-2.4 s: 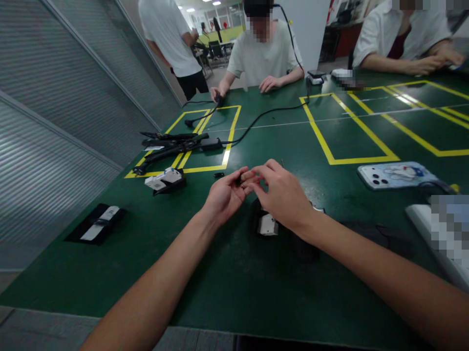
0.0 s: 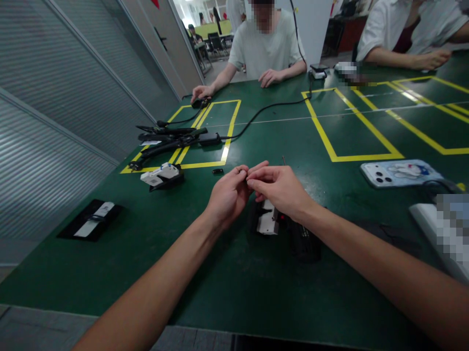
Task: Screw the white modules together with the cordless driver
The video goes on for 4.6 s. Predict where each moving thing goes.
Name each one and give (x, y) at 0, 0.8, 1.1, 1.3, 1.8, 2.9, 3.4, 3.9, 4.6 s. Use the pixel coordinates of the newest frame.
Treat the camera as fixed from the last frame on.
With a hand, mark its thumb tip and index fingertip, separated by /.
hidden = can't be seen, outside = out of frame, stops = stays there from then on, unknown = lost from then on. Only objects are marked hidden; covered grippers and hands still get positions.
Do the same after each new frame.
white module with blue switch: (267, 218) (267, 218) (267, 218) (267, 218) (271, 215) (281, 200) (281, 202) (286, 200) (156, 199)
black metal bracket: (254, 216) (254, 216) (254, 216) (254, 216) (254, 216) (169, 213) (184, 221) stops
small black connector plate: (245, 175) (254, 175) (221, 172) (209, 178) hidden (222, 184) stops
left hand: (250, 172)/(251, 172) (251, 176)/(254, 171) (218, 174)/(219, 168) (208, 180)/(206, 176) (243, 184)/(239, 181) (168, 196)/(171, 197) unknown
right hand: (249, 182)/(245, 183) (257, 179)/(254, 175) (267, 174)/(263, 172) (288, 183)/(282, 184) (269, 234)/(271, 188) (276, 215)/(283, 176) (274, 218)/(280, 179) (279, 215)/(284, 178) (269, 223)/(273, 187)

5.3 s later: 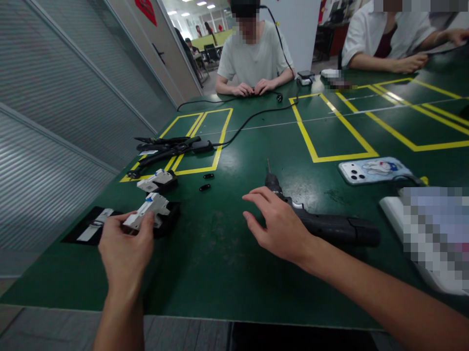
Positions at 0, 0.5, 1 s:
white module with blue switch: (147, 212) (149, 211) (162, 210)
left hand: (156, 217)/(139, 214) (159, 215)/(142, 209) (167, 218)/(153, 205)
right hand: (248, 214)/(242, 199) (204, 195)/(204, 180) (202, 194)/(200, 194)

